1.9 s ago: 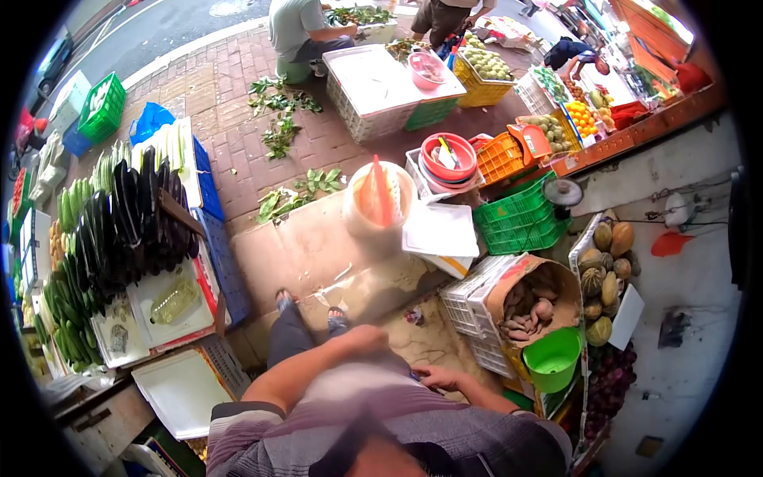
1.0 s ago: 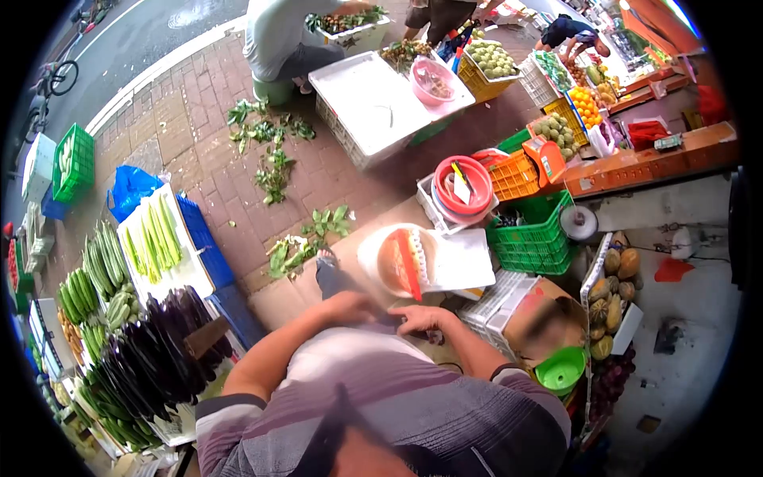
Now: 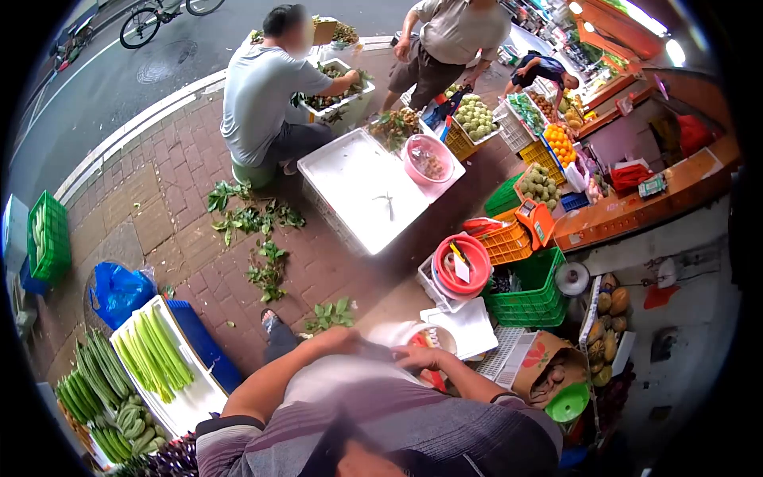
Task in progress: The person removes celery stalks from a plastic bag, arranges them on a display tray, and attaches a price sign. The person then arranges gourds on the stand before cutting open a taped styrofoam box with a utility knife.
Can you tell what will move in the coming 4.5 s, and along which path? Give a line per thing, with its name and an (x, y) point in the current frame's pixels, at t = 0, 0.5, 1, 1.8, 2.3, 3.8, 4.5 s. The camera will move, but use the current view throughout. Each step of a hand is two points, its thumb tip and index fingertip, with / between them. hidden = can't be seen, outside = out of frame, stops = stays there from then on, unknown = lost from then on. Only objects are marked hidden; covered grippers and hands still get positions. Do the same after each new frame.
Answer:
left hand: (362, 350)/(361, 343) (293, 282)/(293, 278) (266, 205)/(270, 205) (188, 192)/(191, 200) (150, 182)/(157, 181) (139, 157)/(143, 163) (85, 263)/(89, 266)
right hand: (394, 368)/(385, 354) (321, 288)/(325, 283) (297, 215)/(297, 213) (218, 198)/(220, 200) (179, 181)/(178, 181) (182, 142)/(178, 147) (67, 229)/(70, 229)

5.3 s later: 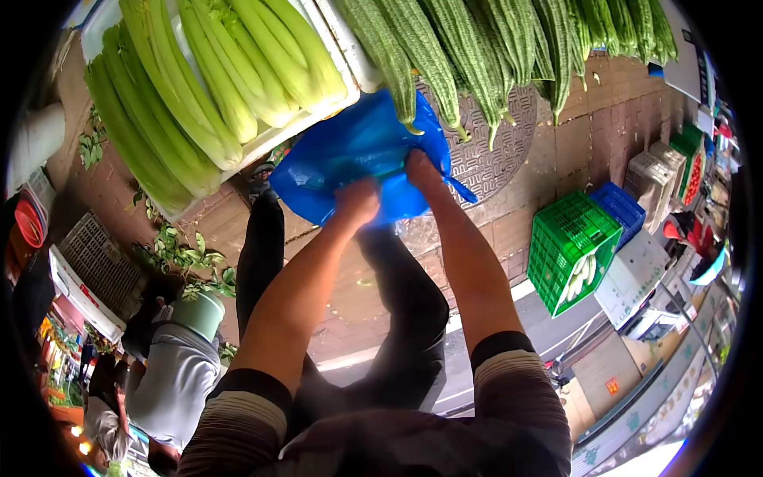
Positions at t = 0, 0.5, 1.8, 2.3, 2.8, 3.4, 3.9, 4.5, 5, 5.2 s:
blue plastic bag: (361, 157) (364, 168) (369, 166) (371, 168) (373, 170) (375, 172) (375, 170) (365, 181) stops
celery bunch: hidden hidden hidden hidden hidden hidden (406, 174) (432, 244) (223, 142) (143, 133)
left hand: (380, 186)/(375, 184) (351, 221)/(355, 185) (373, 226)/(368, 204) (375, 221)/(369, 202) (408, 205)/(393, 181) (407, 205)/(418, 193) (406, 217)/(412, 201) (404, 269)/(400, 250) (158, 267)/(167, 240) (105, 221)/(105, 194)
right hand: (405, 160)/(407, 156) (411, 143)/(413, 140) (413, 169)/(416, 164) (415, 164)/(416, 158) (408, 156)/(408, 148) (422, 170)/(417, 163) (406, 165)/(412, 162) (506, 287)/(516, 269) (349, 340)/(354, 287) (188, 240)/(197, 223)

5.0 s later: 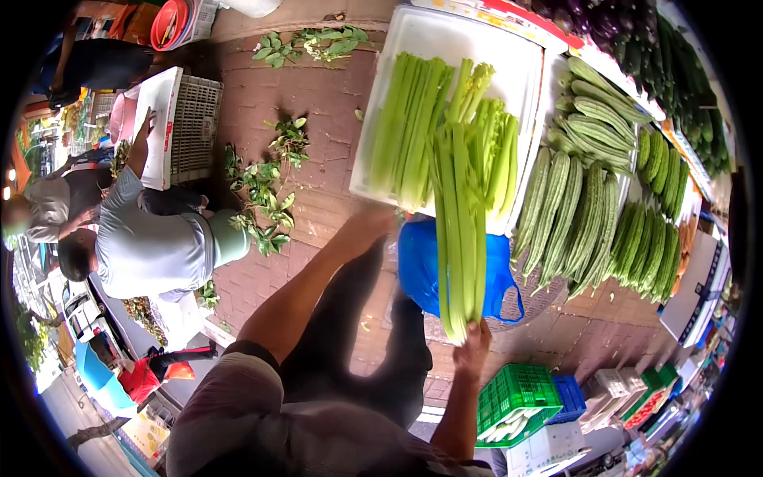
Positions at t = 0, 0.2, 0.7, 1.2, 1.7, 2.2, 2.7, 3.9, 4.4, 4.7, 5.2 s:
blue plastic bag: (453, 270) (453, 270) (453, 270) (453, 270) (453, 270) (459, 264) (457, 262) (483, 258) (483, 258) (483, 258) (460, 259)
celery bunch: (460, 209) (419, 150) (415, 120) (407, 126) (413, 130) (400, 139) stops
celery bunch: hidden hidden hidden hidden hidden hidden hidden (466, 320) (474, 164) (470, 135) (454, 205)
left hand: (394, 226)/(397, 216) (385, 171)/(383, 152) (398, 132)/(369, 119) (402, 140)/(373, 116) (392, 135)/(370, 121) (460, 300)/(459, 294) (476, 221)/(474, 210) (483, 326)/(477, 322) (485, 204)/(463, 186) (442, 231)/(436, 218) (472, 284)/(472, 279)
right hand: (476, 321)/(465, 308) (431, 235)/(422, 227) (385, 190)/(414, 188) (397, 152)/(424, 140) (396, 192)/(415, 174) (470, 283)/(470, 278) (499, 240)/(501, 236) (474, 374)/(485, 370) (457, 242)/(469, 237) (457, 201)/(477, 194) (480, 272)/(479, 268)

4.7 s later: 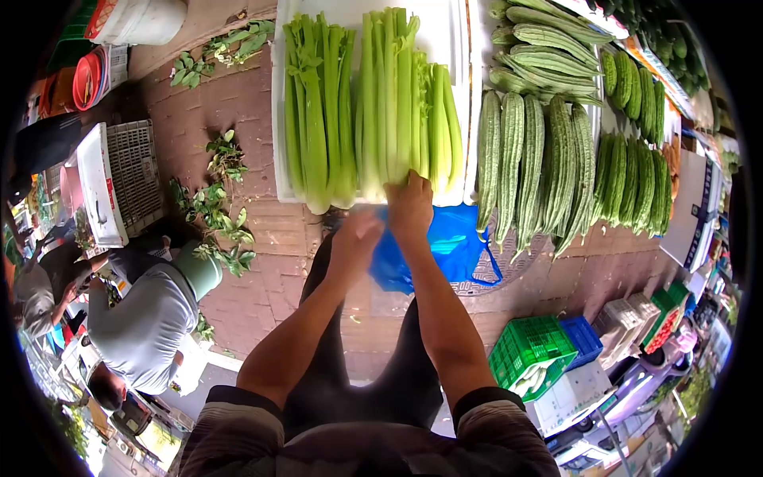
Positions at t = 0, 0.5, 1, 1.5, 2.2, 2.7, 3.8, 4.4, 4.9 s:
blue plastic bag: (432, 248) (420, 241) (424, 232) (413, 233) (420, 243) (418, 238) (418, 229) (418, 234) (421, 239)
celery bunch: (391, 101) (394, 186) stops
celery bunch: hidden hidden hidden (428, 232) (423, 248) (430, 243) (425, 243) (417, 266) (424, 267)
left hand: (380, 226)/(372, 210) (443, 261)/(443, 255) (435, 198)/(431, 191) (447, 220)/(449, 221) (440, 246)/(440, 248) (445, 242)/(444, 242) (406, 224)/(412, 218) (402, 238)/(409, 233) (412, 238)/(417, 234)
right hand: (390, 184)/(413, 170) (448, 247)/(447, 242) (464, 203)/(461, 199) (462, 208)/(465, 202) (461, 220)/(466, 214) (462, 222)/(468, 215) (457, 220)/(461, 213) (454, 218)/(461, 207) (446, 257)/(456, 243)

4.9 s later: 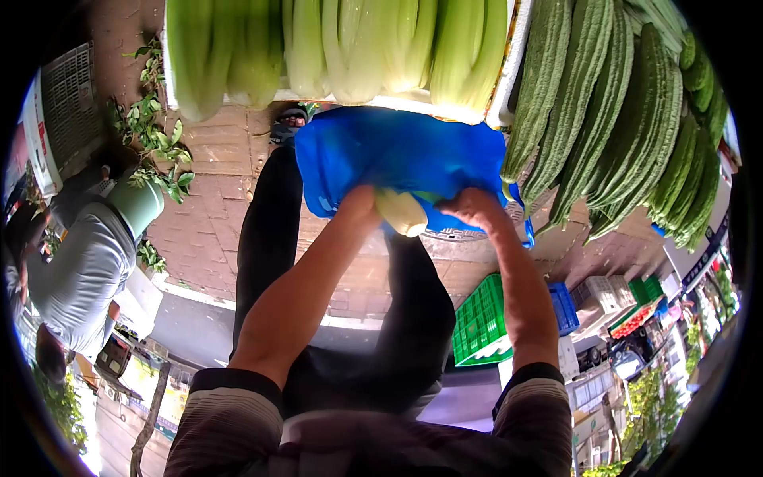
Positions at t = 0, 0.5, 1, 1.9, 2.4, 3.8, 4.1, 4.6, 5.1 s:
blue plastic bag: (403, 161) (403, 161) (403, 161) (403, 161) (394, 172) (403, 183) (405, 183) (407, 184) (394, 178)
celery bunch: (399, 210) (403, 295) (252, 115) outside (273, 51) stops
celery bunch: (432, 198) (452, 311) (486, 173) (402, 78) stops
left hand: (385, 166)/(394, 161) (412, 319)/(424, 320) (212, 393)/(234, 293) (313, 159)/(287, 88) (414, 164)/(402, 161) (410, 198)/(407, 193) (423, 161)/(429, 163) (431, 138)/(439, 139) (403, 229)/(399, 226)
right hand: (434, 204)/(453, 182) (461, 389)/(483, 370) (458, 403)/(471, 357) (401, 218)/(420, 199) (444, 163)/(445, 164) (450, 163)/(459, 147) (446, 168)/(457, 152) (447, 169)/(460, 152) (419, 284)/(432, 257)

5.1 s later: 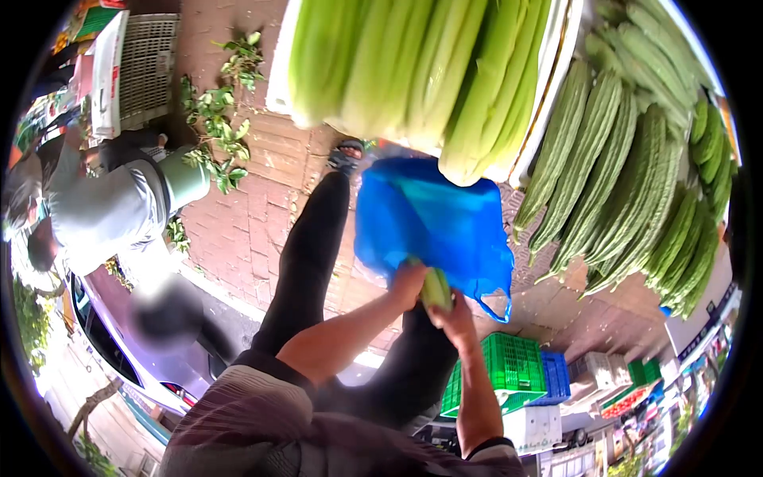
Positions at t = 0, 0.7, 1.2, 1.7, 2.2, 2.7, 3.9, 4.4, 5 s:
celery bunch: (433, 286) (366, 211) (297, 6) outside (287, 21) (303, 53) stops
celery bunch: hidden hidden hidden hidden hidden hidden hidden (435, 228) (422, 250)
left hand: (428, 261)/(424, 259) (316, 331)/(304, 285) (286, 37)/(275, 23) (290, 12)/(276, 7) (273, 34)/(266, 29) (443, 272)/(450, 260) (428, 293)/(423, 283) (441, 246)/(429, 240) (421, 250)/(419, 239)
right hand: (432, 307)/(448, 289) (274, 350)/(318, 314) (305, 223)/(331, 193) (352, 222)/(377, 206) (385, 264)/(397, 258) (455, 222)/(467, 216) (465, 217)/(465, 216) (464, 224)/(464, 220) (473, 240)/(476, 236)

